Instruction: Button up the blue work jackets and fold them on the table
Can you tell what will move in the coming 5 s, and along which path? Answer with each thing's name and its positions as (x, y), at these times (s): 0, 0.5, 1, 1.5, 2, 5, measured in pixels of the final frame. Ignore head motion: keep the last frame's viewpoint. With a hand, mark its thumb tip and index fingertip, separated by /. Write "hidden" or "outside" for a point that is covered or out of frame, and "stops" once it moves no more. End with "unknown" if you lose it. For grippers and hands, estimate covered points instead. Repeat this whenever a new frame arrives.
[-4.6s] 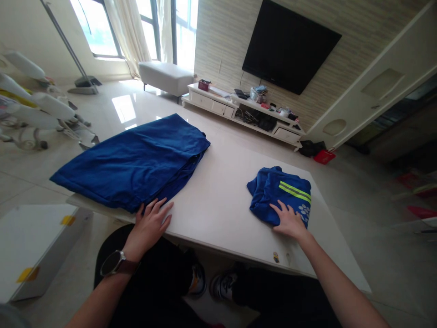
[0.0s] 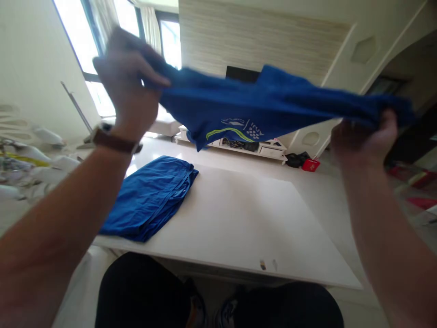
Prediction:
blue work jacket with yellow reflective stripes: (246, 109) (234, 224) (233, 225) (233, 223) (232, 228) (236, 228)
left hand: (177, 124)/(174, 135) (177, 267)/(181, 268) (194, 259)/(196, 254) (199, 256)/(197, 260) (186, 278)/(184, 282) (225, 207)/(225, 208)
right hand: (379, 116)/(367, 107) (290, 280)/(298, 280) (265, 274)/(262, 267) (270, 268)/(265, 267) (277, 307)/(277, 313) (284, 240)/(281, 235)

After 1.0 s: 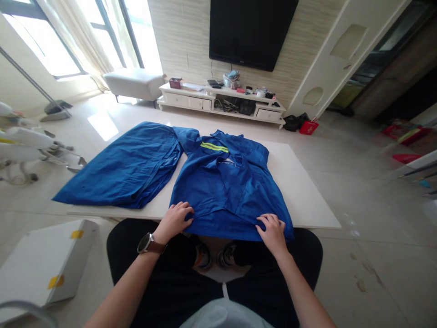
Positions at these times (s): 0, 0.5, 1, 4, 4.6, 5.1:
left hand: (192, 219)/(194, 215) (196, 215)/(195, 219) (185, 234)/(184, 237) (220, 172)/(219, 172) (210, 141)/(205, 139) (173, 142)/(171, 140)
right hand: (259, 224)/(257, 219) (263, 220)/(259, 220) (268, 247)/(269, 251) (277, 197)/(275, 193) stops

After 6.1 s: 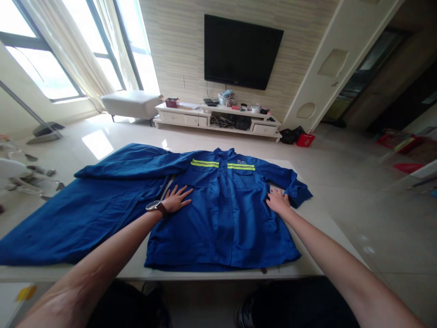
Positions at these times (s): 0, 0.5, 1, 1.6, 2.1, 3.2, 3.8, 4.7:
blue work jacket with yellow reflective stripes: (223, 202) (223, 202) (222, 202) (222, 202) (222, 203) (229, 230) (231, 222) (233, 222)
left hand: (190, 201)/(192, 190) (205, 261)/(206, 259) (208, 262)/(205, 262) (211, 261)/(207, 261) (214, 253)/(211, 260) (210, 316)/(201, 311) (227, 185)/(225, 179) (224, 191)/(226, 182)
right hand: (266, 198)/(266, 196) (217, 267)/(216, 252) (217, 263)/(216, 261) (217, 258)/(219, 257) (221, 253)/(226, 262) unknown

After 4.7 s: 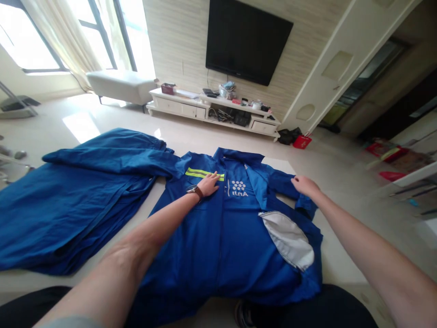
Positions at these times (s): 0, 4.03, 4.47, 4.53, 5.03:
blue work jacket with yellow reflective stripes: (229, 221) (219, 204) (218, 200) (218, 200) (225, 201)
left hand: (221, 188)/(223, 179) (88, 167)/(85, 166) unknown

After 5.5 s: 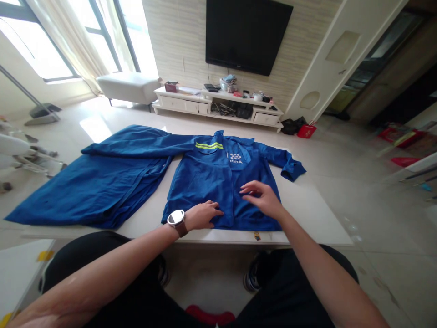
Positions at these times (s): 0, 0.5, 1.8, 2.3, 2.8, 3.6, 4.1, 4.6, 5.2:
right hand: (249, 193)/(248, 188) (233, 206)/(232, 206) (235, 225)/(228, 225) (234, 225)/(228, 223) (232, 223)/(231, 225) (235, 221)/(230, 220) (231, 226)/(233, 229) (230, 224)/(226, 224) (228, 225)/(233, 221)

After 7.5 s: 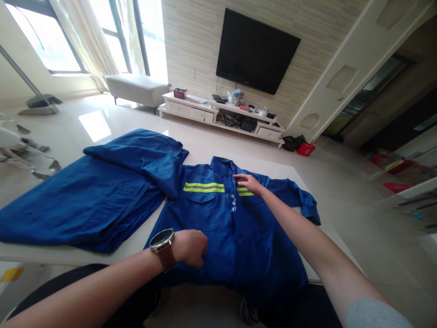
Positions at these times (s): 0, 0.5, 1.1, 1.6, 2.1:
left hand: (201, 263)/(207, 256) (212, 219)/(218, 202) (210, 239)/(222, 212) stops
right hand: (238, 183)/(232, 176) (224, 190)/(221, 184) (228, 189)/(228, 189) (226, 192)/(227, 191) (225, 191)/(229, 187)

